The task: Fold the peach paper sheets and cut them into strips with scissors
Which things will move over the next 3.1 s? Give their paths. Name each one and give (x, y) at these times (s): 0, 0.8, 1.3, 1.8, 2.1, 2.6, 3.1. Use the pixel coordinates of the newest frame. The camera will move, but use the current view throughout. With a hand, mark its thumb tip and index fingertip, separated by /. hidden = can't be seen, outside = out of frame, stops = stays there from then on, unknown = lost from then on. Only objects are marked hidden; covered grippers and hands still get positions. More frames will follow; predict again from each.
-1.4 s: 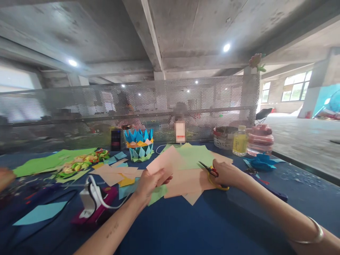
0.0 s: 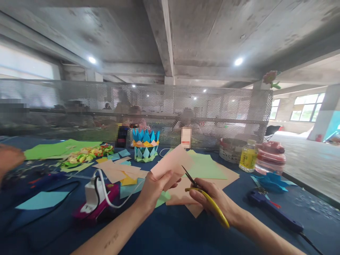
folded peach paper: (171, 164) (174, 166) (175, 167) (175, 166) (175, 167) (179, 172) (179, 173)
left hand: (176, 169)/(176, 168) (179, 171)/(180, 170) (179, 172)/(180, 170) (179, 172)/(179, 170) (179, 172)/(180, 171) (182, 177)/(186, 176) (184, 177)/(186, 174)

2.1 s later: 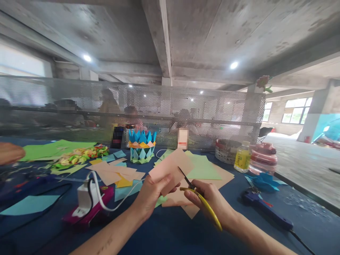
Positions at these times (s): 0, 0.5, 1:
folded peach paper: (172, 168) (176, 173) (175, 174)
left hand: (175, 173)/(176, 172) (178, 178)/(182, 177) (180, 178)/(182, 175)

